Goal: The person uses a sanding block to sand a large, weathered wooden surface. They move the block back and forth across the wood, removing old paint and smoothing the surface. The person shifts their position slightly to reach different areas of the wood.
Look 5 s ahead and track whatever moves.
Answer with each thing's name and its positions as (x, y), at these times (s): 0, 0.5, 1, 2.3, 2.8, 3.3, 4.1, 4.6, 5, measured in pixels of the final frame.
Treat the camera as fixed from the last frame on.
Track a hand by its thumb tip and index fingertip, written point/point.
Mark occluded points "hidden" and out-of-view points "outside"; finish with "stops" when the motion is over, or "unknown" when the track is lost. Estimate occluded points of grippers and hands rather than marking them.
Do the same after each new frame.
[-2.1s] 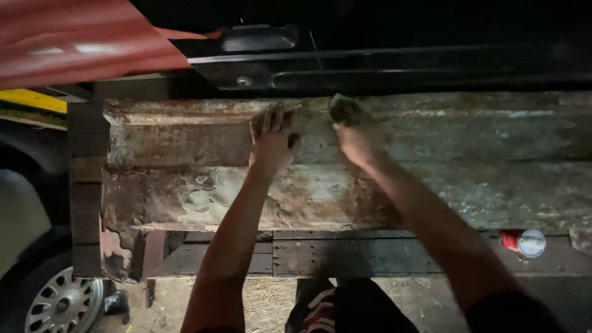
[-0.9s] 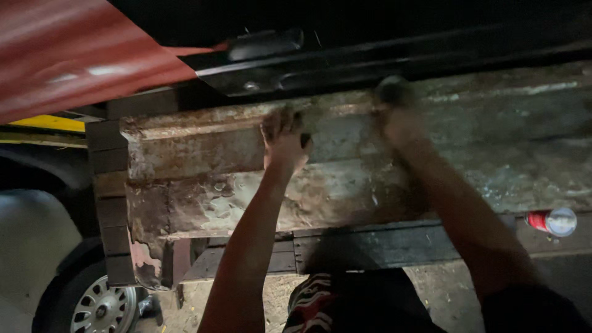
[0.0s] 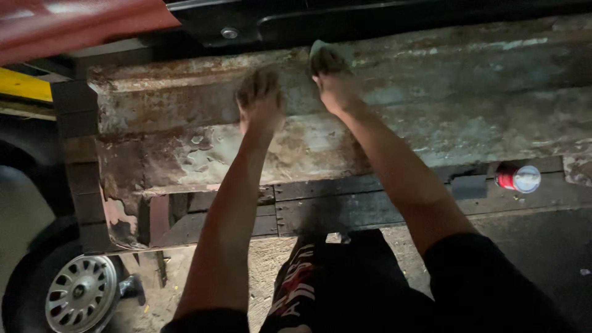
gray-green sandpaper pad: (327, 56) (317, 56) (328, 48) (383, 39) (402, 36) (384, 52) (333, 65) (376, 38) (408, 28)
left hand: (284, 96)/(276, 70) (280, 103)/(268, 81) stops
right hand: (327, 77)/(336, 81) (326, 80)/(321, 65) (327, 62)/(333, 60) (363, 57)/(372, 41) (378, 61)/(394, 45) (361, 73)/(362, 59) (320, 84)/(326, 71) (359, 67)/(365, 70) (382, 53)/(395, 62)

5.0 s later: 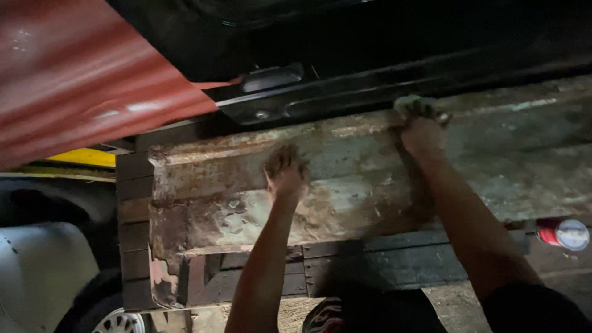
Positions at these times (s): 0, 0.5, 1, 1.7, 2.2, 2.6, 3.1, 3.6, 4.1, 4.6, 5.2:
gray-green sandpaper pad: (415, 107) (379, 121) (449, 141) (397, 177) (392, 180) (379, 179) (370, 151) (385, 127) (387, 120) (383, 121) (310, 136)
left hand: (304, 168)/(292, 146) (306, 167)/(294, 146) (310, 163)/(297, 143) (309, 165)/(299, 145) (310, 166)/(300, 146) (310, 168)/(301, 148) (309, 169)/(300, 148) (312, 170)/(300, 149) (312, 169)/(300, 147) (294, 165)/(284, 143) (270, 165)/(259, 144)
right hand: (393, 127)/(406, 133) (369, 137)/(368, 130) (450, 150)/(460, 140) (393, 195)/(398, 169) (395, 197)/(400, 187) (370, 198)/(375, 175) (359, 160)/(363, 142) (376, 150)/(378, 143) (364, 136)/(362, 133) (364, 134)/(362, 128) (307, 147)/(310, 139)

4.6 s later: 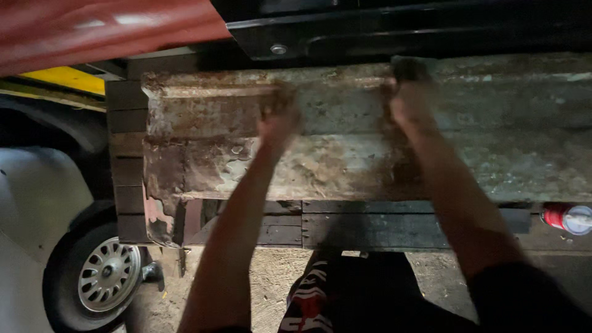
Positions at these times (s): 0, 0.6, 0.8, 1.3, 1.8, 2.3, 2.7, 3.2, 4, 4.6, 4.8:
gray-green sandpaper pad: (410, 69) (323, 80) (375, 71) (383, 69) (377, 83) (407, 74) (353, 84) (350, 73) (311, 80) (316, 82) (339, 81)
left hand: (302, 112)/(294, 86) (275, 111)/(265, 84) (275, 110)/(265, 83) (269, 106)/(259, 80) (266, 111)/(258, 83) (267, 107)/(260, 83) (268, 111)/(258, 86) (277, 115)/(263, 89) stops
right hand: (385, 83)/(384, 77) (319, 93)/(322, 84) (358, 87)/(359, 91) (363, 90)/(362, 88) (358, 95)/(362, 90) (395, 87)/(400, 73) (340, 99)/(341, 93) (343, 100)/(335, 85) (310, 95)/(317, 75) (316, 95)/(322, 81) (332, 100)/(331, 100)

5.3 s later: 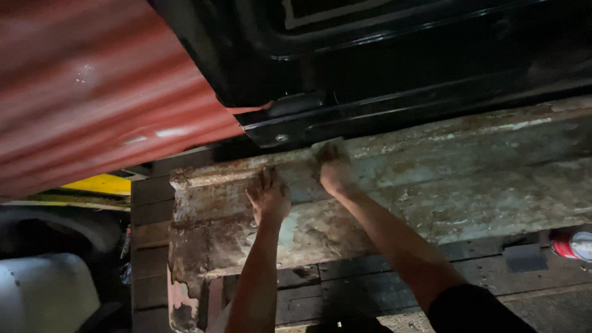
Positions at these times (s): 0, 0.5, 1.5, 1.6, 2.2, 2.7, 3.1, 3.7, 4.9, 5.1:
gray-green sandpaper pad: (328, 151) (330, 153) (327, 148) (313, 156) (318, 151) (314, 146) (323, 149) (313, 165) (317, 171) (332, 189)
right hand: (331, 167)/(333, 167) (331, 169)/(333, 163) (324, 164)/(322, 157) (315, 171)/(312, 159) (322, 168)/(315, 159) (318, 160)/(317, 149) (325, 165)/(322, 154) (318, 178)/(317, 167) (312, 179)/(317, 168) (329, 205)/(333, 191)

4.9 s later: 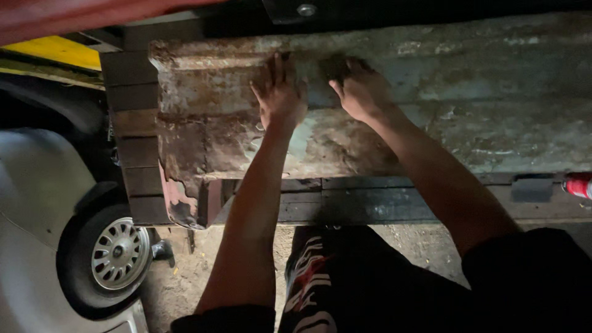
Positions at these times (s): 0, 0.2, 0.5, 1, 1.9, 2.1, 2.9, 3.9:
gray-green sandpaper pad: (341, 69) (357, 96) (332, 76) (331, 85) (340, 97) (332, 79) (343, 84) (348, 79)
right hand: (335, 80)/(342, 66) (350, 116)/(357, 100) (325, 94)/(329, 79) (322, 106)/(327, 90) (328, 111)/(335, 104) (326, 95)/(338, 95) (334, 95)/(338, 92) (340, 92)/(343, 80)

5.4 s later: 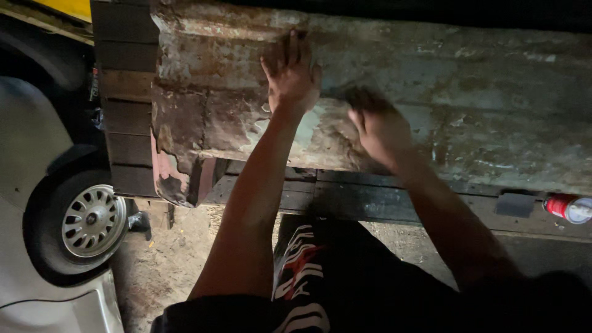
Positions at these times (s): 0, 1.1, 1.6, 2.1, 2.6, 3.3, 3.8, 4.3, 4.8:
gray-green sandpaper pad: (362, 98) (349, 74) (355, 96) (359, 142) (363, 155) (353, 136) (341, 137) (354, 140) (358, 144)
left hand: (316, 66)/(303, 35) (316, 64)/(303, 32) (316, 66)/(305, 35) (319, 62)/(307, 37) (313, 101)/(315, 68) (254, 136)/(247, 103) (257, 132)/(245, 100) (258, 127)/(247, 99) (260, 122)/(254, 96)
right hand: (351, 106)/(354, 91) (343, 82)/(344, 76) (346, 112)/(349, 100) (349, 168)/(352, 145) (353, 185)/(356, 160) (345, 168)/(342, 143) (336, 166)/(331, 143) (355, 168)/(340, 145) (351, 162)/(343, 146)

